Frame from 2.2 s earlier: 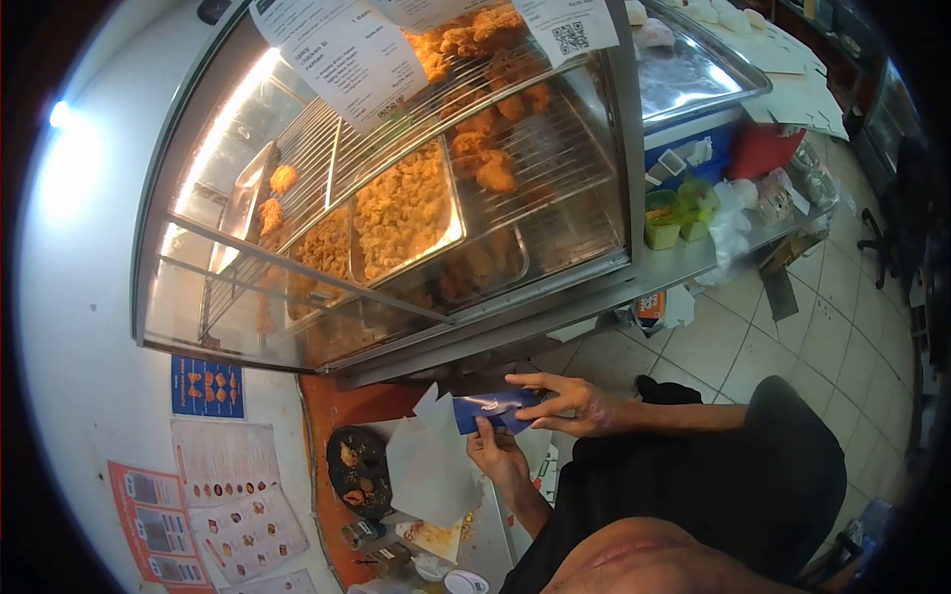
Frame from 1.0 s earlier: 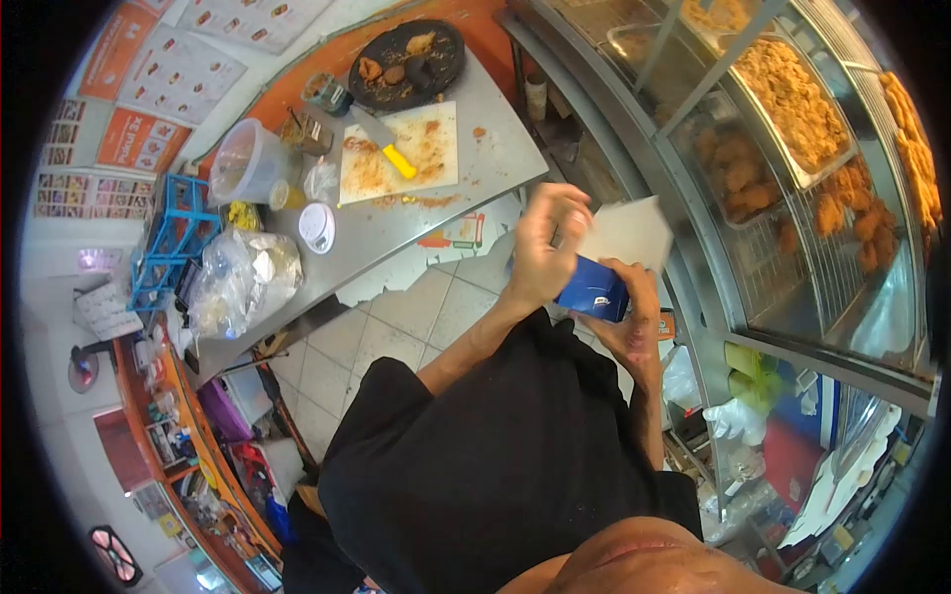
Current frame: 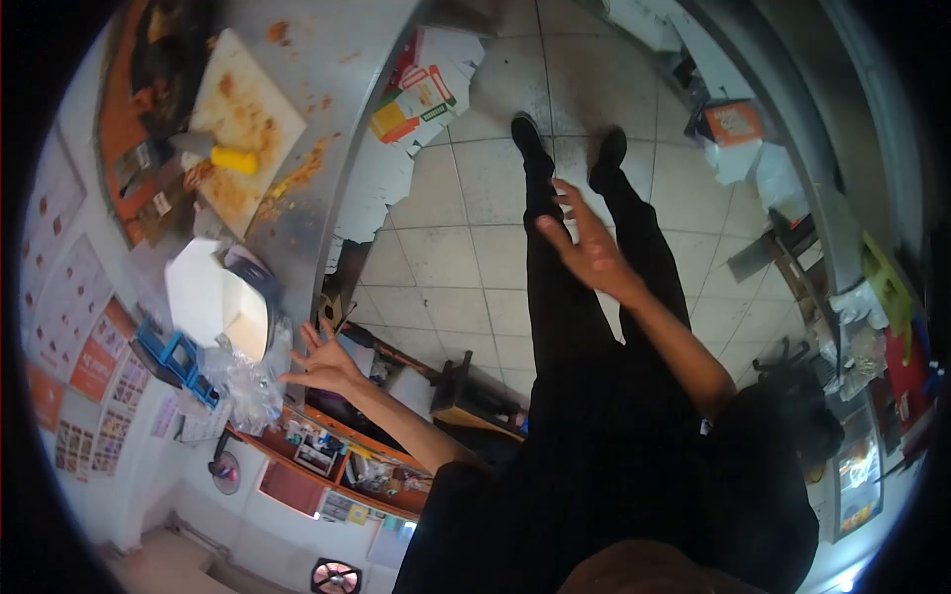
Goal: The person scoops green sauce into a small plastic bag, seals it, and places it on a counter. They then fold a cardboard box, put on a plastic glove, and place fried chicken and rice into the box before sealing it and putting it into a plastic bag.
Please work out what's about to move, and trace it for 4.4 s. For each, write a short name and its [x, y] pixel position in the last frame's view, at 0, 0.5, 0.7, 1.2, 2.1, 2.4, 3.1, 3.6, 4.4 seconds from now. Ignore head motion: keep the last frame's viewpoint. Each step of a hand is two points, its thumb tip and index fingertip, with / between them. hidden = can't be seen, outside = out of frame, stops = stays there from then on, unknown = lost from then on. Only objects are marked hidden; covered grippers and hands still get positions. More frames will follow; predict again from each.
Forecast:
red and green cardboard box: hidden [388, 51] [388, 51] [390, 44] [391, 49] [387, 50] [386, 49] [429, 82] hidden
red and green cardboard box: hidden hidden hidden hidden hidden hidden hidden [430, 105] [122, 316]
left hand: [283, 365]/[290, 338] [427, 138]/[430, 144] [410, 69]/[405, 70] [409, 55]/[402, 52] [410, 29]/[415, 11] [415, 31]/[408, 16] [404, 35]/[390, 27] [410, 120]/[407, 127] [141, 407]/[121, 389]
right hand: [543, 224]/[557, 182] [623, 216]/[641, 203] [619, 215]/[636, 204] [613, 220]/[631, 215] [613, 219]/[632, 214] [612, 219]/[631, 215] [614, 218]/[631, 214] [572, 209]/[592, 181] [216, 546]/[157, 544]

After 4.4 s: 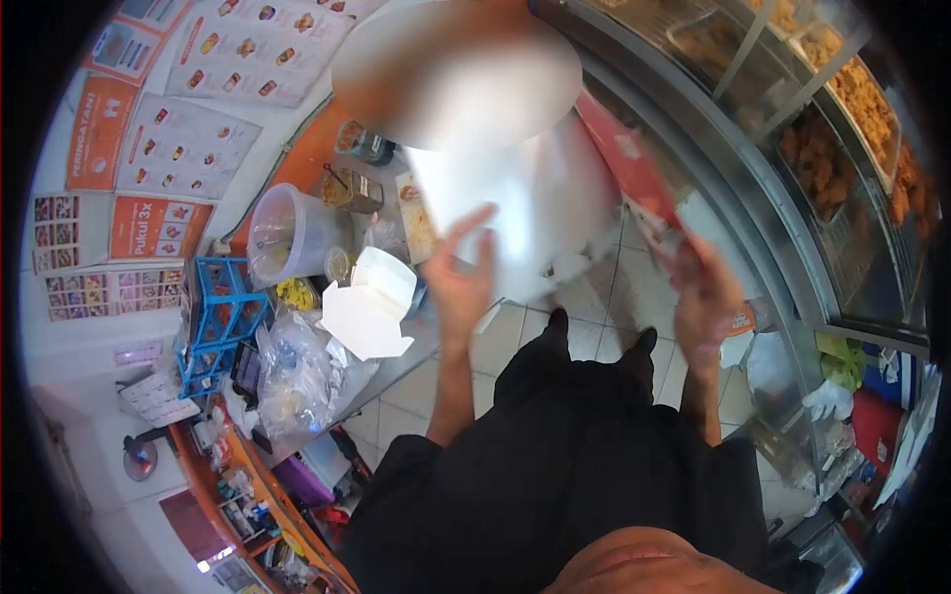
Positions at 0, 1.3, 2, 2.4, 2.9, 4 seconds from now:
red and green cardboard box: [635, 171] [798, 343] [809, 318] [829, 303] [825, 347] [811, 351]
red and green cardboard box: [505, 193] [475, 202] stops
left hand: [497, 234]/[494, 211] [802, 355]/[797, 341] [818, 364]/[811, 364] [799, 273]/[793, 273] [795, 337]/[789, 331] [759, 340]/[765, 329]
right hand: [678, 261]/[676, 233] [790, 353]/[774, 335] [767, 318]/[756, 299] [780, 410]/[810, 381] [813, 407]/[839, 388] [812, 348]/[816, 344]

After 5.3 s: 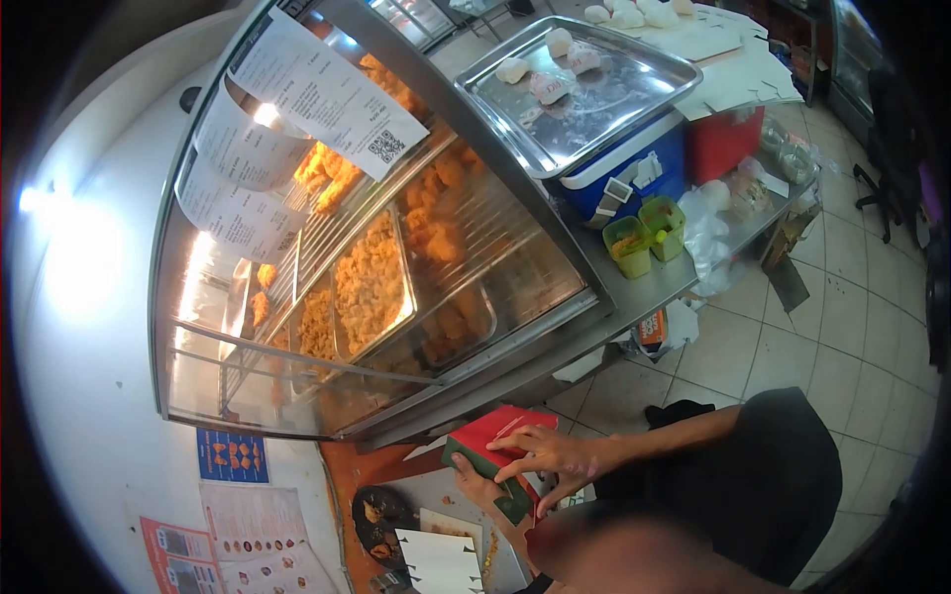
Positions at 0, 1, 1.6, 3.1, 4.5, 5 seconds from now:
red and green cardboard box: [502, 453] [507, 434] [525, 442] [479, 592] [440, 572] [440, 572]
red and green cardboard box: [440, 564] [440, 564] [440, 564] [419, 572] [425, 453] [449, 426]
left hand: [453, 452]/[472, 439] [527, 468]/[530, 462] [548, 459]/[512, 422] outside [422, 495]/[411, 484] [453, 467]/[451, 465]
right hand: [535, 505]/[504, 482] [528, 453]/[514, 439] [527, 417]/[530, 405] [411, 542]/[406, 533] [471, 454]/[482, 444] [507, 443]/[510, 411]

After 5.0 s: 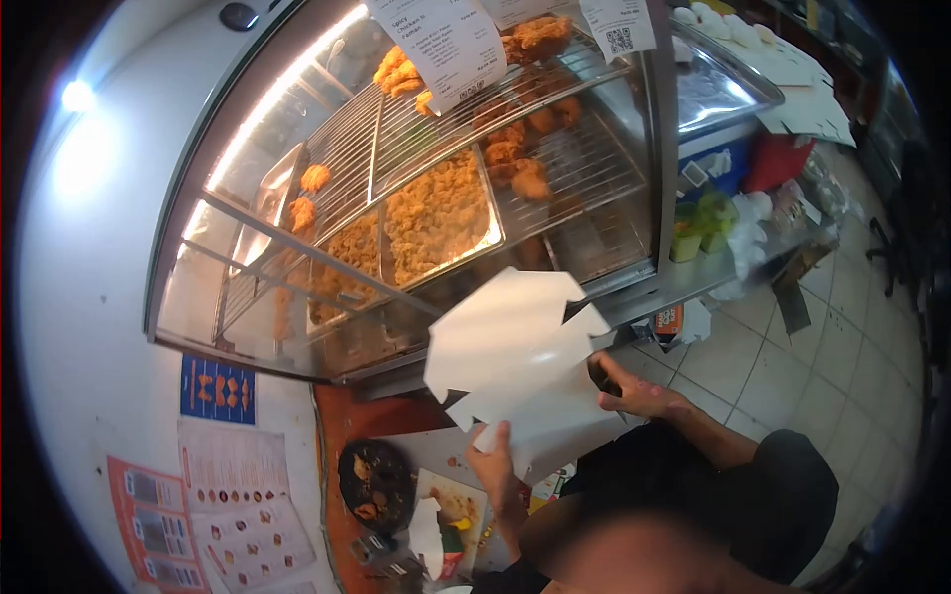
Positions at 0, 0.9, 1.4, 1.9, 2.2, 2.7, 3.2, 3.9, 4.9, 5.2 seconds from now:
red and green cardboard box: [520, 371] [607, 361] [637, 338] [633, 342] [602, 351] [594, 356] [614, 346] [627, 376] [594, 359] [597, 349]
left hand: [509, 420]/[501, 418] [574, 385]/[572, 379] [553, 378]/[563, 367] [568, 370]/[581, 362] [553, 369]/[562, 365] [569, 396]/[569, 378] [562, 411]/[555, 390] [569, 377]/[561, 361] [570, 374]/[559, 358] [537, 382]/[546, 381]
right hand: [593, 392]/[586, 361] [605, 374]/[586, 374] [651, 396]/[635, 362] [627, 390]/[624, 382] [624, 389]/[621, 381] [599, 369]/[587, 350] [588, 361]/[587, 354] [592, 371]/[592, 364] [603, 392]/[587, 370] [610, 383]/[592, 341]

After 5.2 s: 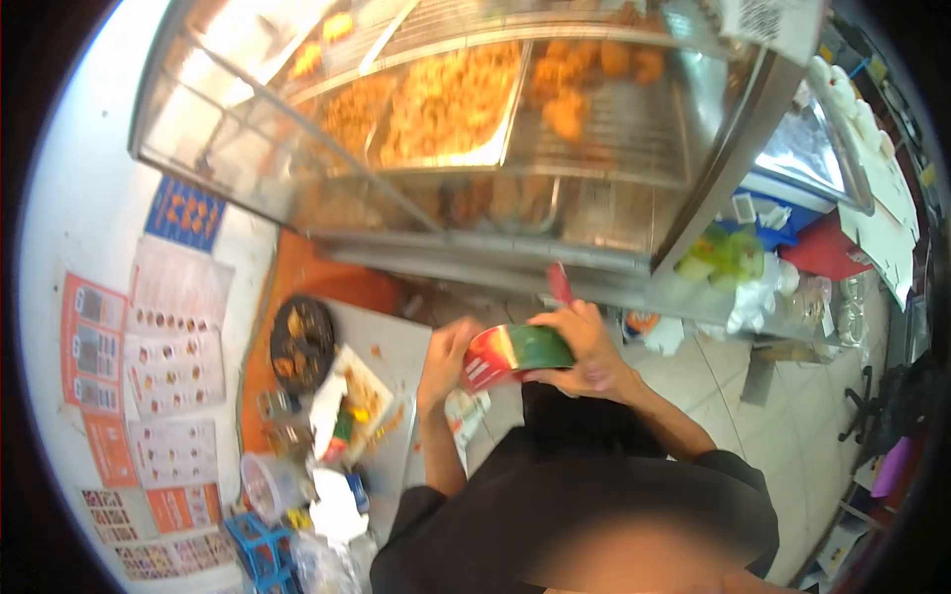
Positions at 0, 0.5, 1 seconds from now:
red and green cardboard box: [520, 346] [496, 325] [509, 326]
left hand: [466, 327]/[478, 328] [470, 312]/[488, 306] [495, 314]/[503, 303]
right hand: [535, 370]/[539, 317] [540, 334]/[541, 307] [551, 326]/[566, 294]

